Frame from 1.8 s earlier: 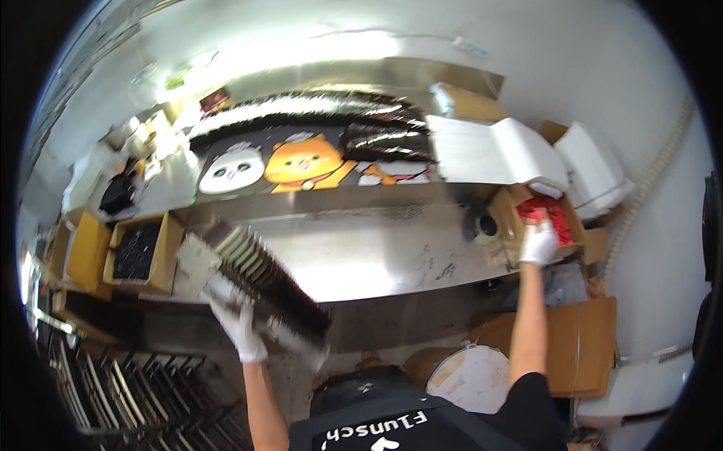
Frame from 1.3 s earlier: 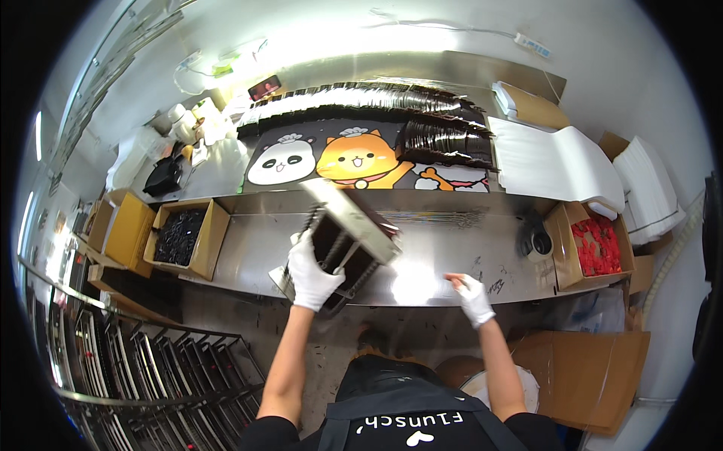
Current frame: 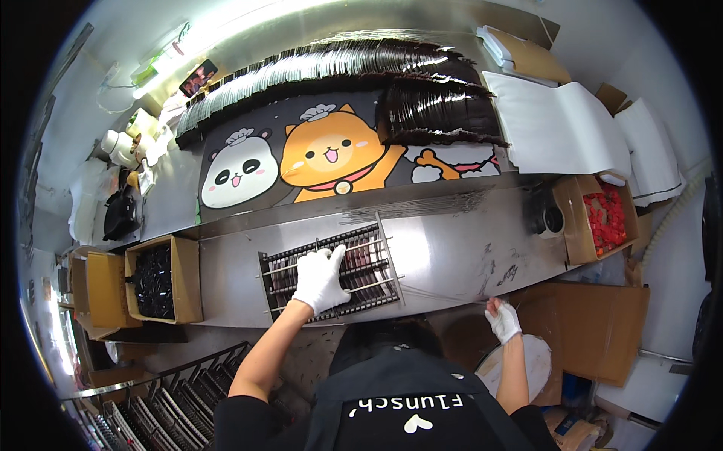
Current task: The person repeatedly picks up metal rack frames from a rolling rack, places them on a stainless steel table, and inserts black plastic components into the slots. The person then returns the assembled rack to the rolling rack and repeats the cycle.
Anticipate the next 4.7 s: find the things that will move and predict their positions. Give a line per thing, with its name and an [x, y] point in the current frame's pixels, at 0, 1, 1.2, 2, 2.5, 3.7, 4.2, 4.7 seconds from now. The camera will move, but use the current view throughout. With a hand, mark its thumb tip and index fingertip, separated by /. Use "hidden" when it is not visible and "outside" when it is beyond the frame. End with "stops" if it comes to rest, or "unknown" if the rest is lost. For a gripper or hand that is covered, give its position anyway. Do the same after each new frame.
slotted metal rack frame: [328, 274] [364, 272] [371, 263] [305, 298] [300, 303] [234, 342] [234, 366] [234, 362]
batch of glossy dark panels: [337, 274] [337, 274] [337, 274] [389, 263] [395, 283] [363, 281] stops
thin metal rods: [446, 297] [425, 240] [420, 228] hidden hidden hidden hidden hidden
left hand: [344, 288]/[342, 249] [377, 287]/[384, 243] [386, 278]/[392, 231] [341, 341]/[270, 250] [304, 341]/[252, 261] [254, 375]/[204, 302] [270, 414]/[213, 328] [269, 418]/[218, 325]
right hand: [496, 301]/[492, 299] [427, 230]/[424, 230] [462, 224]/[459, 225] [435, 277]/[388, 295] [432, 310]/[378, 313] [355, 330]/[316, 326] [368, 356]/[332, 343] [364, 350]/[338, 321]

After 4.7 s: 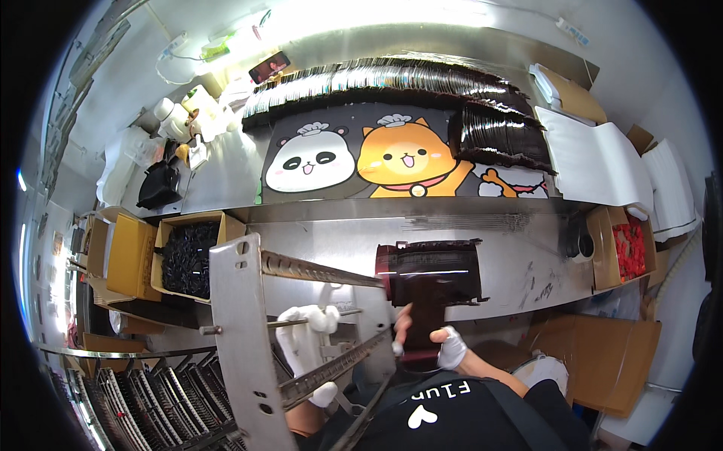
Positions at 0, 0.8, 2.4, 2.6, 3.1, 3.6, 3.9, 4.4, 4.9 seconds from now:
slotted metal rack frame: [296, 344] [290, 282] [290, 282] [290, 282] [326, 349] outside outside outside hidden
slotted metal rack frame: hidden hidden hidden hidden hidden hidden hidden outside [335, 387]
batch of glossy dark panels: [429, 274] [425, 274] [440, 131] stops
batch of glossy dark panels: hidden hidden hidden hidden hidden hidden hidden outside [361, 390]
red clip: hidden hidden hidden hidden hidden hidden hidden outside [392, 376]
left hand: [341, 403]/[287, 301] [371, 287]/[360, 266] [445, 136]/[427, 123] [399, 202]/[393, 179] [347, 355]/[321, 337] outside outside outside [328, 392]/[298, 366]
right hand: [433, 338]/[403, 312] [378, 263]/[399, 263] [495, 256]/[489, 253] [482, 242]/[480, 238] [402, 345]/[382, 358] unknown

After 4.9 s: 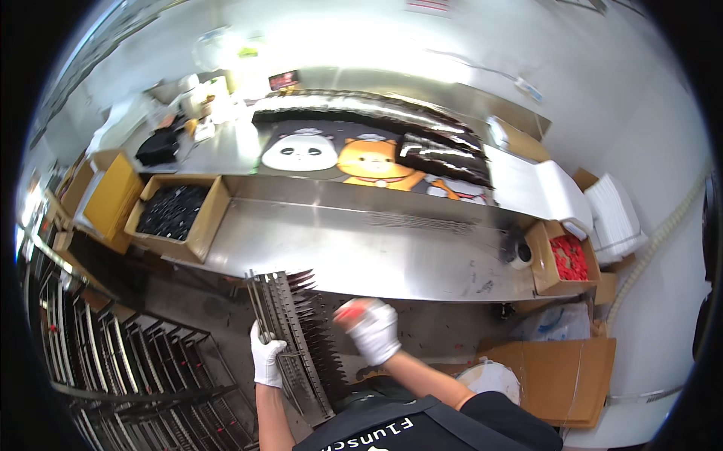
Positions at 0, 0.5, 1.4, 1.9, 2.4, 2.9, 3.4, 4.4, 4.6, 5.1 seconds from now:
slotted metal rack frame: [288, 344] [305, 255] [349, 246] [353, 243] [361, 241] [372, 244] [394, 196] [244, 252] stops
batch of glossy dark panels: [316, 338] [320, 230] [379, 219] [379, 219] [379, 219] [379, 219] [379, 219] [378, 247] [373, 247] [344, 251]
thin metal rods: hidden hidden [431, 317] [439, 279] [443, 266] [447, 253] [451, 239] hidden hidden hidden
left hand: [281, 344]/[256, 318] [319, 267]/[275, 262] [357, 262]/[367, 234] [357, 259]/[370, 233] [368, 256]/[375, 226] [378, 258]/[390, 230] [377, 215]/[369, 163] [323, 265]/[318, 265] [322, 254]/[319, 252] [355, 263]/[335, 254]
right hand: [338, 316]/[343, 313] [512, 270]/[511, 265] [464, 254]/[454, 261] [481, 296]/[479, 296] [407, 284]/[403, 283] [415, 247]/[414, 247] [466, 244]/[463, 245] [345, 273]/[347, 285] [390, 268]/[389, 271] [358, 265]/[353, 264]

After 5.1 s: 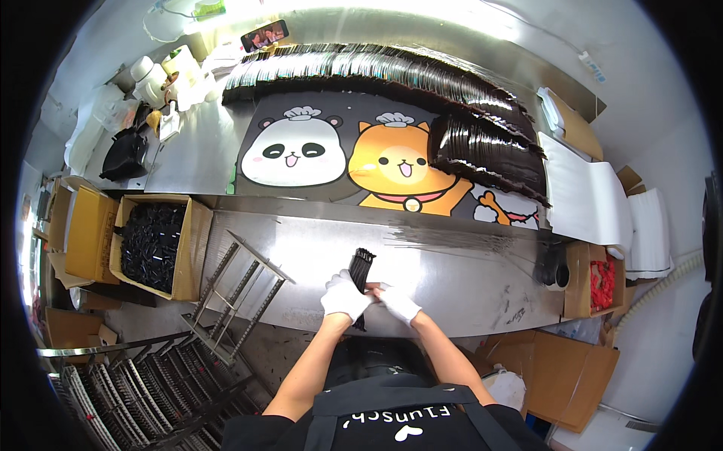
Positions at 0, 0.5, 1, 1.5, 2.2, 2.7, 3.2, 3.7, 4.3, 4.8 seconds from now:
slotted metal rack frame: [236, 297] [236, 297] [236, 297] [251, 317] outside outside outside hidden hidden hidden
slotted metal rack frame: hidden hidden hidden hidden hidden outside [261, 448] [215, 395] [335, 333] [385, 310]
batch of glossy dark panels: [358, 282] [414, 141] [432, 140] stops
batch of glossy dark panels: hidden hidden hidden hidden hidden hidden [275, 445] [217, 359] [353, 280] [384, 299]
red clip: hidden hidden hidden hidden hidden hidden [249, 432] [230, 401] hidden hidden
left hand: [371, 293]/[346, 277] [416, 146]/[399, 131] [365, 236]/[360, 210] [288, 328]/[260, 315] outside [217, 445]/[209, 438] [265, 439]/[270, 437] [210, 384]/[200, 370] [353, 318]/[284, 319] [373, 309]/[350, 269]
right hand: [375, 291]/[369, 285] [439, 267]/[433, 267] [450, 250]/[448, 249] [374, 147]/[376, 141] [323, 232]/[314, 228] [306, 382]/[306, 376] [226, 428]/[217, 422] [250, 415]/[239, 406] [577, 301]/[572, 303] [472, 306]/[464, 299]

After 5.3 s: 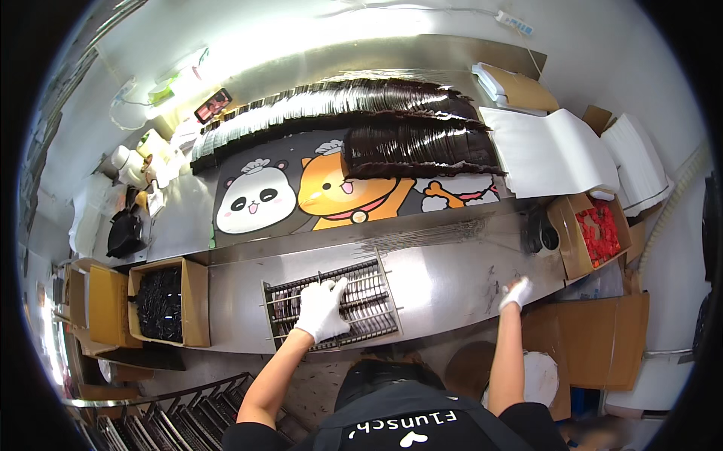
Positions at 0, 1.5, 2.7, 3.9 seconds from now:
slotted metal rack frame: [330, 303] [353, 296] [247, 332] [240, 322]
batch of glossy dark panels: [339, 303] [339, 303] [359, 304] [323, 295]
left hand: [346, 319]/[345, 280] [366, 314]/[371, 272] [258, 333]/[230, 309] [337, 306]/[333, 289]
right hand: [514, 272]/[506, 275] [414, 267]/[411, 267] [370, 312]/[372, 319] [410, 260]/[410, 257]

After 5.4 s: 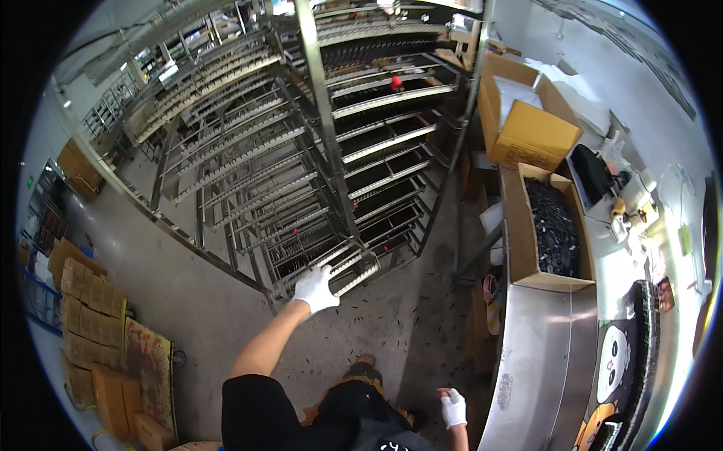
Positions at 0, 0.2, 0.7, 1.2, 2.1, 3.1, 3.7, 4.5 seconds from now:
slotted metal rack frame: [324, 276] [301, 260] [284, 246] hidden hidden hidden hidden hidden
slotted metal rack frame: hidden hidden [316, 264] [430, 347] [552, 429] [530, 429] stops
batch of glossy dark panels: hidden hidden [321, 267] [437, 343] [570, 434] [532, 444] stops
red clip: [296, 232] [296, 232] [302, 253] [454, 352] hidden hidden hidden hidden
left hand: [336, 300]/[326, 268] [308, 270]/[306, 243] [318, 282]/[315, 275] [406, 347]/[417, 346] [526, 445]/[547, 415] [512, 437]/[539, 436] [513, 443]/[536, 443] [517, 441]/[546, 435]
right hand: [441, 394]/[438, 392] [399, 390]/[396, 389] [393, 391]/[393, 392] [437, 361]/[441, 356] unknown

